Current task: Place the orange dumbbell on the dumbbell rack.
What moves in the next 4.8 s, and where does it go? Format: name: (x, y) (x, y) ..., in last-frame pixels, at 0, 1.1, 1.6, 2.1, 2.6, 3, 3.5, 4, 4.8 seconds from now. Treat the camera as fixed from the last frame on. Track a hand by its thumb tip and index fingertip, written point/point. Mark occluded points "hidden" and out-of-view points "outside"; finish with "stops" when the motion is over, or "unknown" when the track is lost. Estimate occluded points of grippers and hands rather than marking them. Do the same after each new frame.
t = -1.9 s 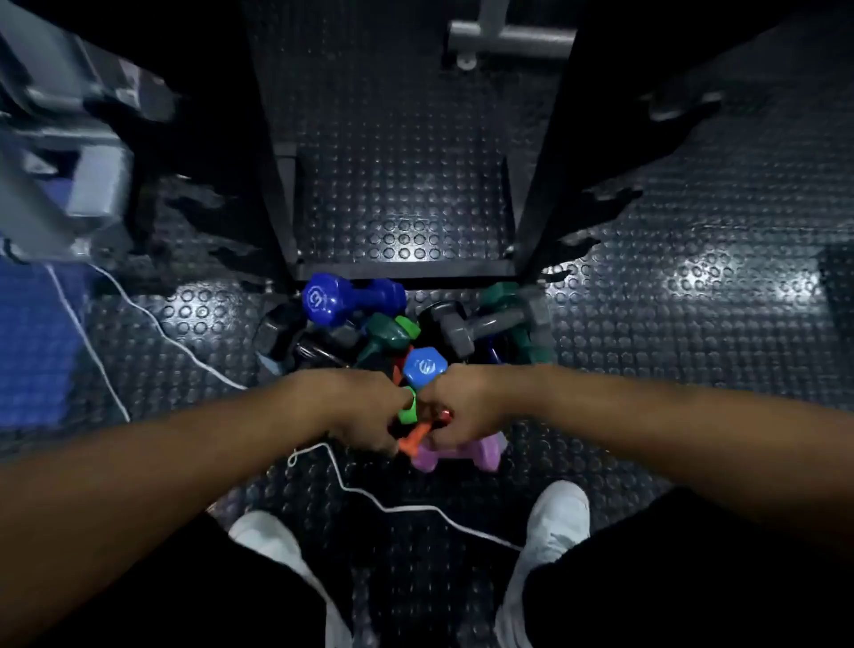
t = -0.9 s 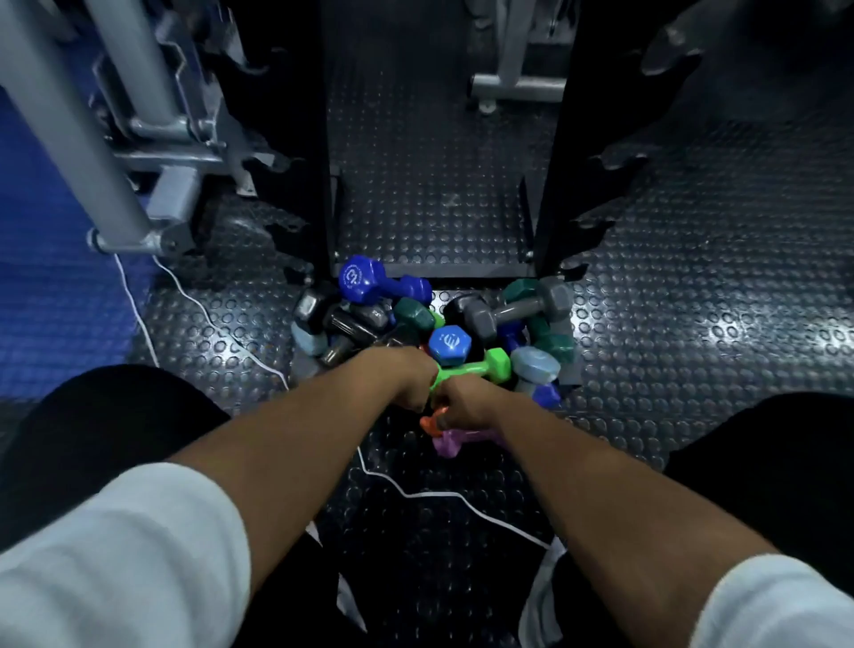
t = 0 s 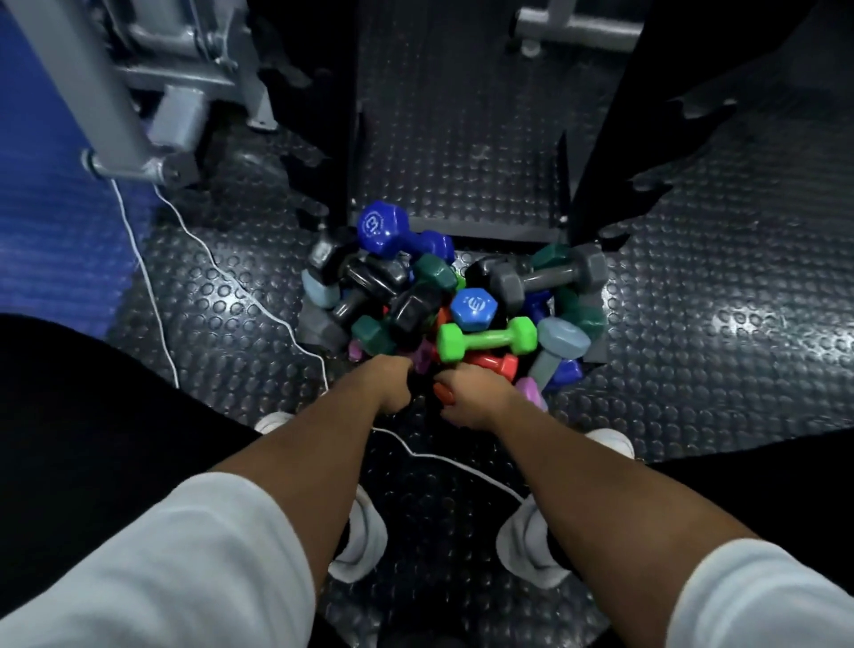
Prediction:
orange dumbbell: (444, 393) (476, 364) (521, 221) outside hidden hidden hidden hidden hidden
left hand: (403, 391)/(406, 374) (458, 350)/(455, 378) (476, 184)/(489, 224) outside unknown
right hand: (444, 408)/(444, 394) (496, 367)/(504, 360) (572, 229)/(548, 202) outside unknown

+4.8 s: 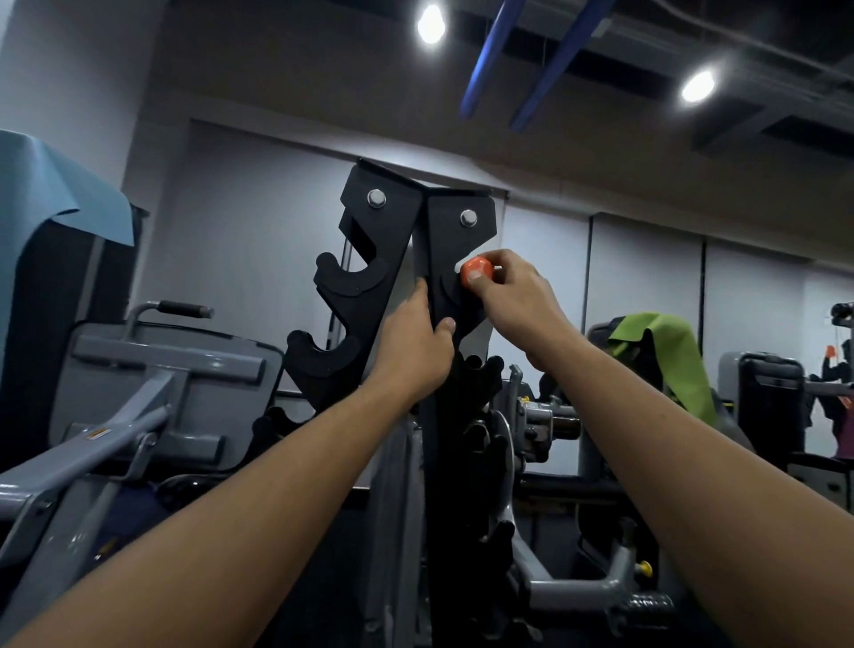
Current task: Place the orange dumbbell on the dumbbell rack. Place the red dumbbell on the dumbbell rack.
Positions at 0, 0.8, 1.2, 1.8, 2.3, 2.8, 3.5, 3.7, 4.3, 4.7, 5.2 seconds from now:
left hand: (451, 318)/(435, 282) (454, 323)/(449, 289) (456, 331)/(443, 291) (453, 453)/(442, 418) outside outside unknown
right hand: (474, 263)/(474, 262) (464, 293)/(474, 264) (482, 316)/(498, 249) (463, 432)/(471, 387) outside outside unknown

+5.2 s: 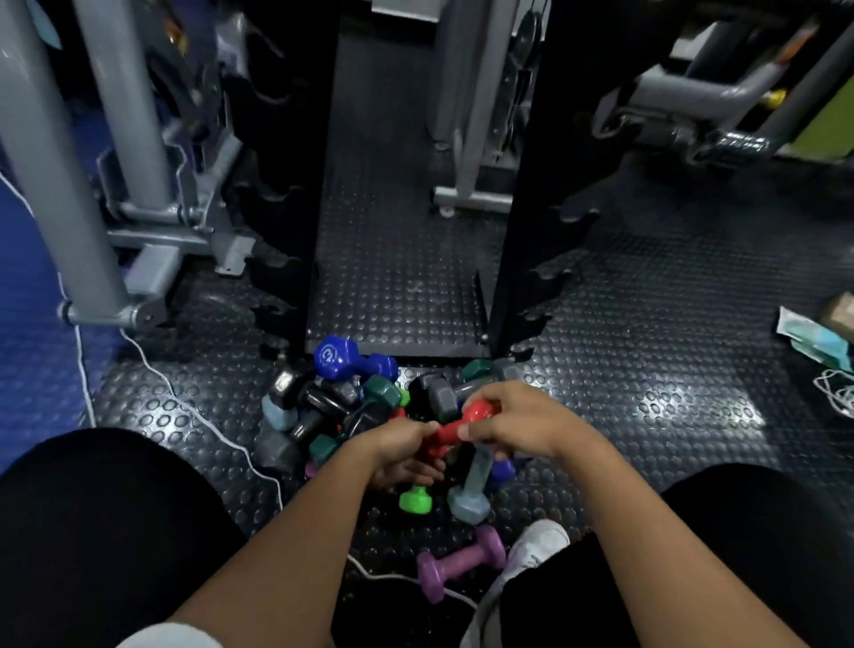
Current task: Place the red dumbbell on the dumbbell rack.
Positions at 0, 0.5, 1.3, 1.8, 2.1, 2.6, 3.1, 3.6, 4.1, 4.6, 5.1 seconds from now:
red dumbbell: (455, 430) (501, 294) hidden hidden hidden hidden hidden hidden hidden hidden hidden
left hand: (432, 424)/(442, 453) (460, 260)/(466, 282) unknown
right hand: (460, 433)/(465, 420) (548, 316)/(537, 284) unknown

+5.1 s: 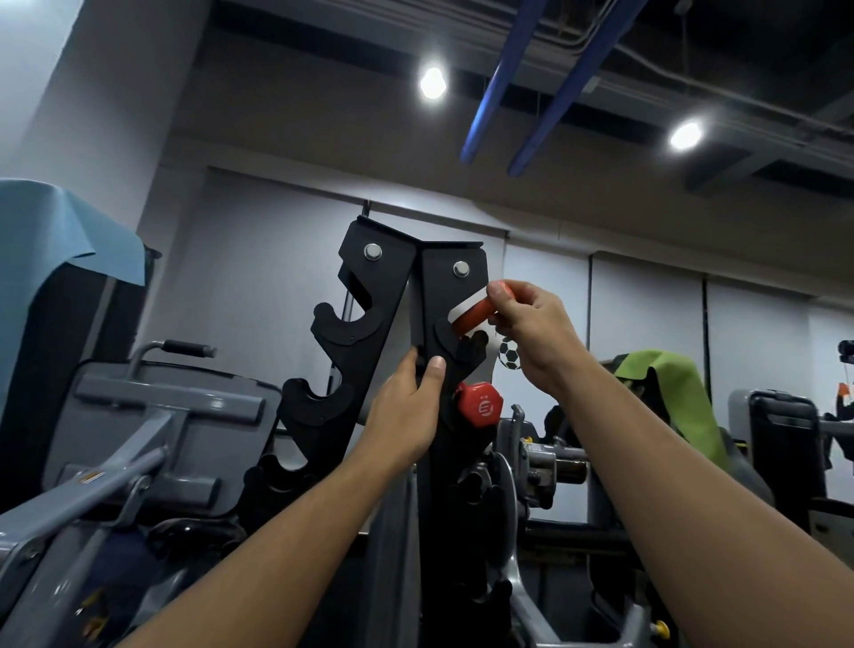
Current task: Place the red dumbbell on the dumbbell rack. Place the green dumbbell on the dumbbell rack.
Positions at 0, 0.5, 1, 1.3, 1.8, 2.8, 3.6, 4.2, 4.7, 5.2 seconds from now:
orange dumbbell: (482, 310) (468, 312) (470, 322) stops
left hand: (436, 351)/(423, 340) (435, 354)/(427, 342) (436, 368)/(423, 344) (437, 366)/(425, 344) (430, 380)/(407, 356) outside outside unknown
right hand: (490, 286)/(488, 288) (449, 322)/(462, 296) (451, 336)/(468, 302) (447, 346)/(470, 309) (459, 358)/(490, 317) outside unknown

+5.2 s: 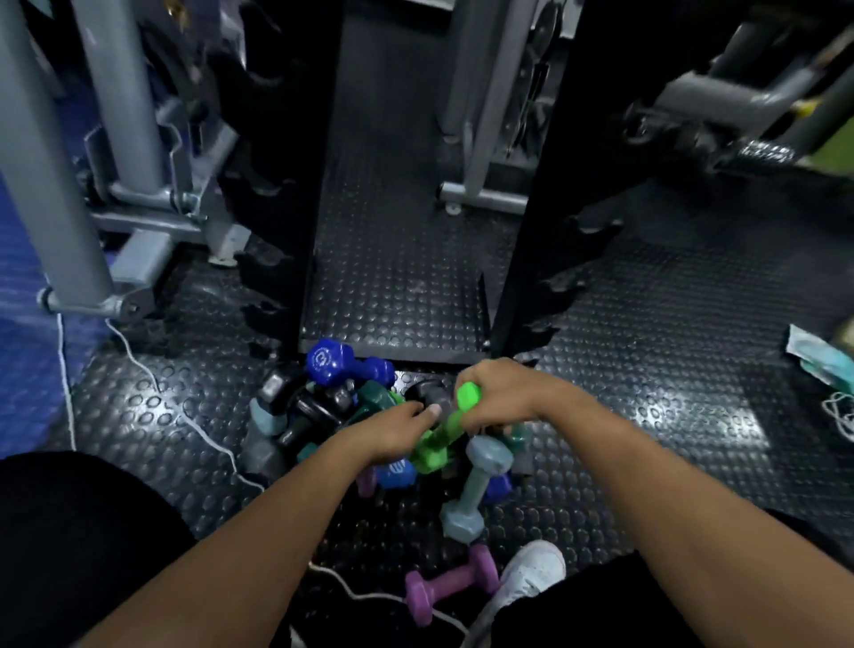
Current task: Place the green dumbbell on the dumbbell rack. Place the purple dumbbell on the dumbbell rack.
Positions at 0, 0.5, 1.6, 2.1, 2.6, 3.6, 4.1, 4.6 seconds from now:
bright green dumbbell: (447, 429) (546, 139) hidden hidden hidden hidden hidden hidden
left hand: (447, 402)/(430, 410) (454, 56)/(444, 143) unknown
right hand: (462, 431)/(467, 414) (649, 134)/(592, 120) unknown

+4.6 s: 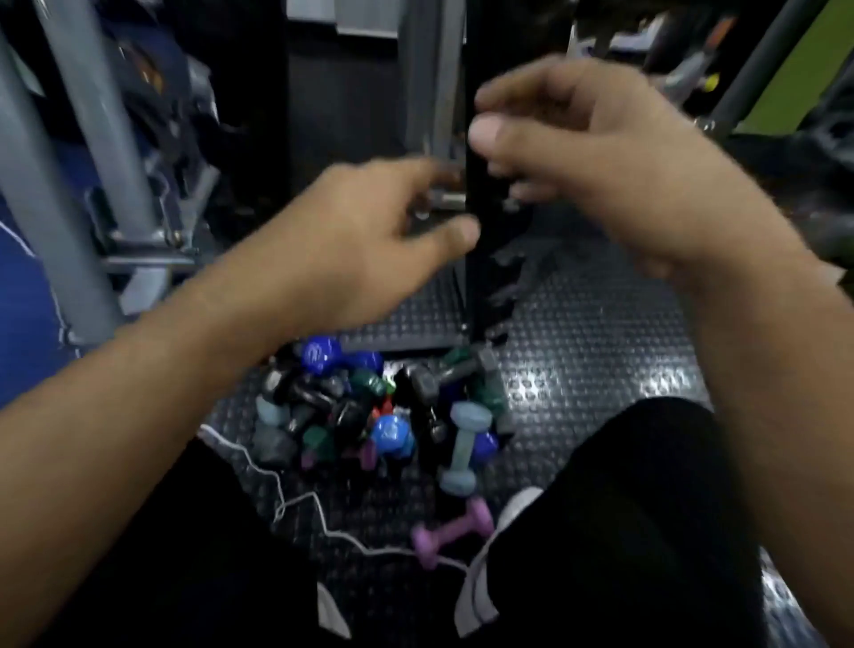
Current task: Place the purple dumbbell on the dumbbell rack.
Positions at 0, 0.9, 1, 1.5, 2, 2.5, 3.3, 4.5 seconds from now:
purple dumbbell: (452, 530) (452, 530) (452, 530) (455, 528) (449, 530) (441, 437) outside outside
left hand: (479, 222)/(467, 181) (425, 525)/(404, 524) (428, 524)/(411, 523) (450, 556)/(432, 537) (430, 550)/(426, 542) (421, 444)/(416, 445) outside outside
right hand: (478, 139)/(482, 119) (471, 505)/(453, 486) (475, 514)/(458, 496) (479, 539)/(465, 512) (473, 522)/(458, 521) (464, 441)/(451, 428) outside outside

